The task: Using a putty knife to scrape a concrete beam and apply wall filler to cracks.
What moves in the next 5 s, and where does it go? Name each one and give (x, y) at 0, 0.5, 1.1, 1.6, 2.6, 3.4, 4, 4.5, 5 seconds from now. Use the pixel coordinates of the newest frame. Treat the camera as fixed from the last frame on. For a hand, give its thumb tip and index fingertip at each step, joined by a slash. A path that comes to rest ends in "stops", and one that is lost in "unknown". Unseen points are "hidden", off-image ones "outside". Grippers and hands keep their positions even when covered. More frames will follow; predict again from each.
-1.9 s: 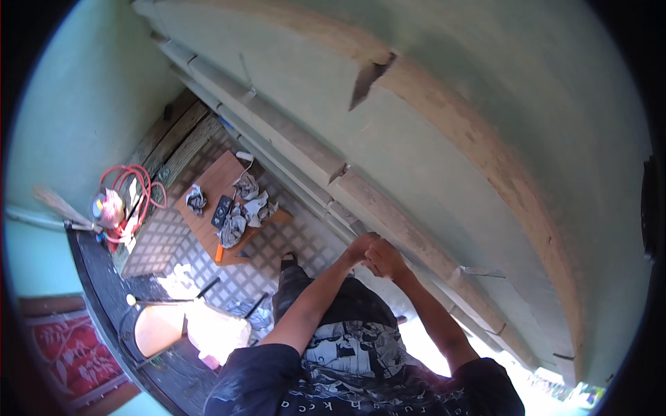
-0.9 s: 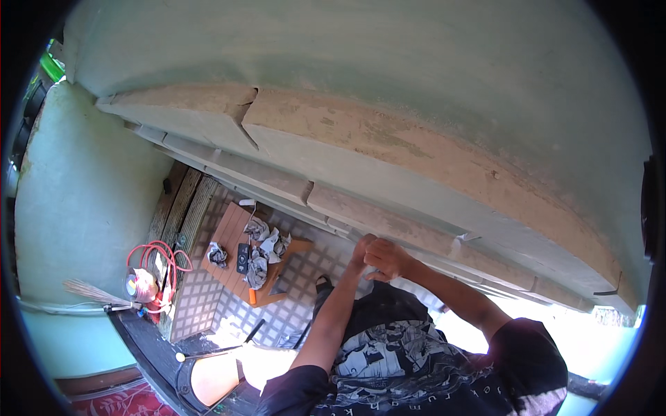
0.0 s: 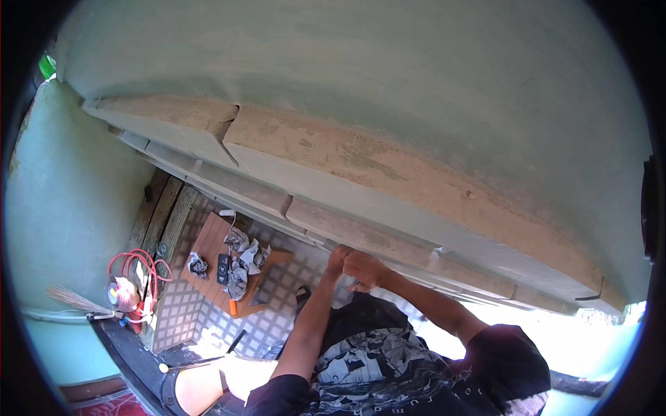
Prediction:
putty knife with black and yellow handle: hidden hidden (338, 247) (344, 251) (345, 252) (342, 252) (334, 248) (353, 259) (352, 252)
left hand: (357, 260)/(354, 257) (363, 263)/(361, 258) (362, 258)/(357, 253) (364, 258)/(359, 248) (363, 258)/(360, 253) (357, 261)/(353, 256) (350, 254)/(346, 250) (374, 264)/(369, 258) (375, 255)/(371, 254)
right hand: (346, 293)/(348, 274) (347, 289)/(348, 270) (344, 286)/(348, 269) (346, 282)/(349, 265) (346, 289)/(355, 272) (348, 295)/(357, 278) (335, 285)/(344, 271) (350, 288)/(360, 278) (356, 286)/(365, 275)

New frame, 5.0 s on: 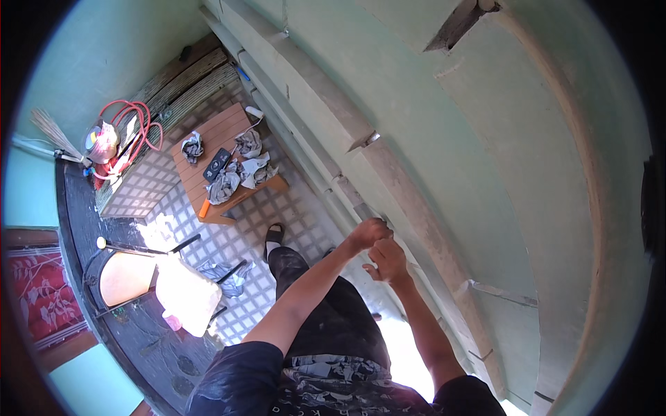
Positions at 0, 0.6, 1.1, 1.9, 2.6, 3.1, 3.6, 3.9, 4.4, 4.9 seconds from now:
putty knife with black and yellow handle: (371, 228) (370, 221) (366, 219) (366, 216) (359, 212) (359, 211) (358, 215) (357, 208) (355, 206) (368, 240)
left hand: (386, 243)/(383, 240) (381, 238)/(380, 232) (377, 236)/(375, 227) (374, 232)/(373, 226) (366, 233)/(365, 225) (366, 232)/(365, 225) (367, 231)/(366, 226) (367, 224)/(367, 219) (361, 225)/(363, 218) (373, 250)/(371, 240)
right hand: (361, 266)/(375, 260) (363, 256)/(377, 250) (363, 261)/(375, 247) (357, 255)/(370, 242) (349, 256)/(362, 243) (352, 251)/(363, 243) (353, 249)/(363, 244) (358, 240)/(367, 237) (353, 235)/(362, 236) (364, 252)/(373, 243)

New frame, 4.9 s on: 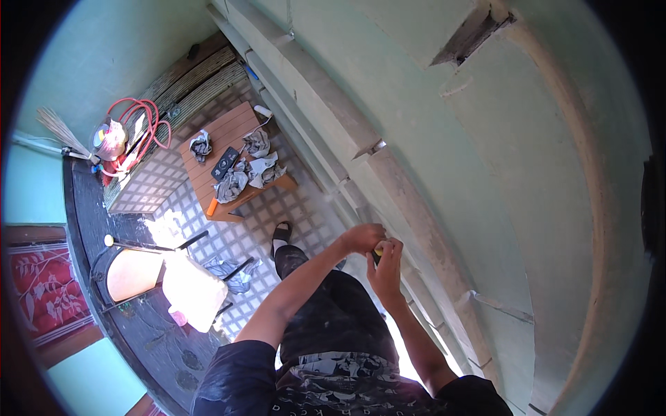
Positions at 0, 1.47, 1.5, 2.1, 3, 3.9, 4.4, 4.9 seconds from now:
putty knife with black and yellow handle: (374, 244) (384, 261) (383, 262) (371, 279) (377, 246) (361, 211) stops
left hand: (378, 253)/(376, 244) (334, 206)/(358, 196) (334, 205)/(358, 195) (332, 207)/(350, 183) (329, 212)/(336, 185) (327, 246)/(328, 226) (321, 252)/(322, 235) (316, 253)/(318, 239)
right hand: (368, 256)/(378, 248) (378, 279)/(389, 278) (376, 280)/(387, 279) (363, 293)/(376, 292) (378, 261)/(382, 246) (368, 224)/(357, 203) stops

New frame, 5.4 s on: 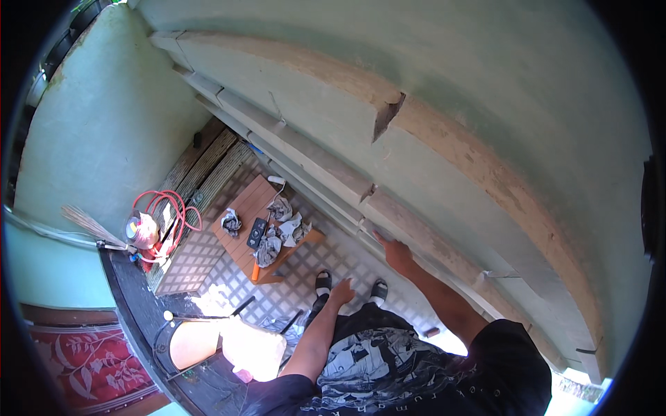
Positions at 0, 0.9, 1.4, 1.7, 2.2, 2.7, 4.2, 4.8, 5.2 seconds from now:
putty knife with black and yellow handle: (380, 238) (377, 238) (374, 237) (375, 236) (376, 236) (376, 237) (374, 237) (374, 235) (388, 267)
left hand: (352, 291)/(350, 278) (350, 291)/(348, 280) (349, 292)/(347, 281) (346, 294)/(343, 283) (348, 293)/(346, 283) (346, 296)/(344, 286) (346, 295)/(345, 287) (345, 289)/(348, 281) (355, 248)/(370, 227)
right hand: (388, 249)/(373, 232) (385, 251)/(372, 234) (384, 246)/(369, 229) (385, 249)/(371, 231) (385, 249)/(370, 232) (385, 249)/(372, 231) (382, 248)/(370, 229) (380, 250)/(369, 228) (386, 279)/(392, 256)

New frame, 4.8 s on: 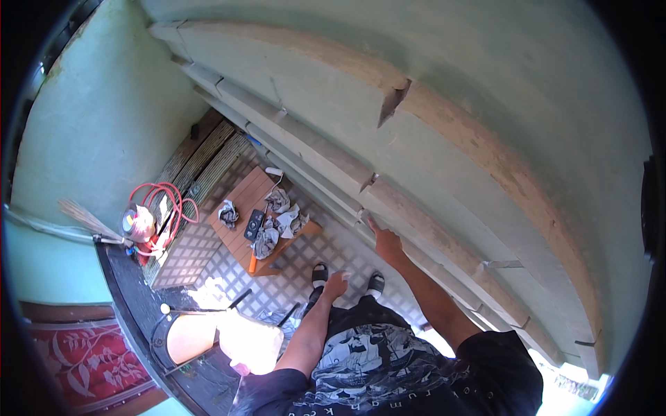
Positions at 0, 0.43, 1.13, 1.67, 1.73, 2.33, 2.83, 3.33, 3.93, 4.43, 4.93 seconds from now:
putty knife with black and yellow handle: (375, 227) (388, 259) (392, 285) (416, 282) (416, 278) (406, 256) (406, 251) (406, 252) (394, 244) (381, 231) (379, 231)
left hand: (345, 281)/(347, 273) (356, 240)/(372, 219) (358, 238)/(364, 212) (360, 246)/(372, 227) (359, 247)/(369, 225) (351, 271)/(352, 249) (349, 277)/(349, 256) (354, 273)/(356, 252) (348, 275)/(349, 255) (328, 278)/(328, 259) (327, 273)/(327, 255)
right hand: (380, 241)/(370, 219) (386, 271)/(393, 248) (383, 294)/(390, 284) (408, 292)/(417, 280) (410, 289)/(417, 277) (406, 269)/(405, 254) (404, 261)/(400, 247) (404, 263)/(401, 249) (390, 254)/(386, 239) (383, 244)/(377, 229) (380, 244)/(376, 228)

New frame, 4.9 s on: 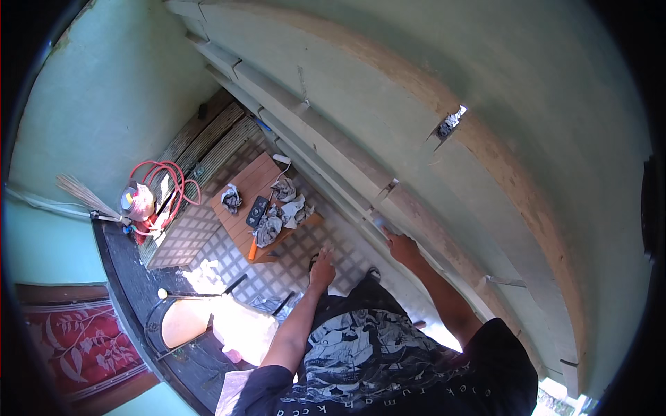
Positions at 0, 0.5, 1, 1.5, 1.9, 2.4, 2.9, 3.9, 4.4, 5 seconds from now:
putty knife with black and yellow handle: (385, 231) (383, 231) (383, 227) (408, 283) (397, 320) (382, 323) (381, 335) (400, 265) (389, 237) (383, 231)
left hand: (328, 267)/(330, 249) (328, 269)/(329, 251) (330, 271)/(333, 253) (377, 252)/(396, 240) (365, 240)/(390, 230) (352, 234)/(371, 213) (385, 277)/(402, 257) (355, 262)/(358, 249) (365, 275)/(366, 262) (356, 275)/(356, 265)
right hand: (385, 243)/(382, 228) (383, 243)/(381, 229) (380, 240)/(379, 226) (400, 293)/(406, 277) (389, 324)/(400, 315) (372, 328)/(384, 321) (371, 336)/(383, 331) (396, 278)/(398, 271) (386, 248)/(386, 230) (389, 245)/(376, 224)

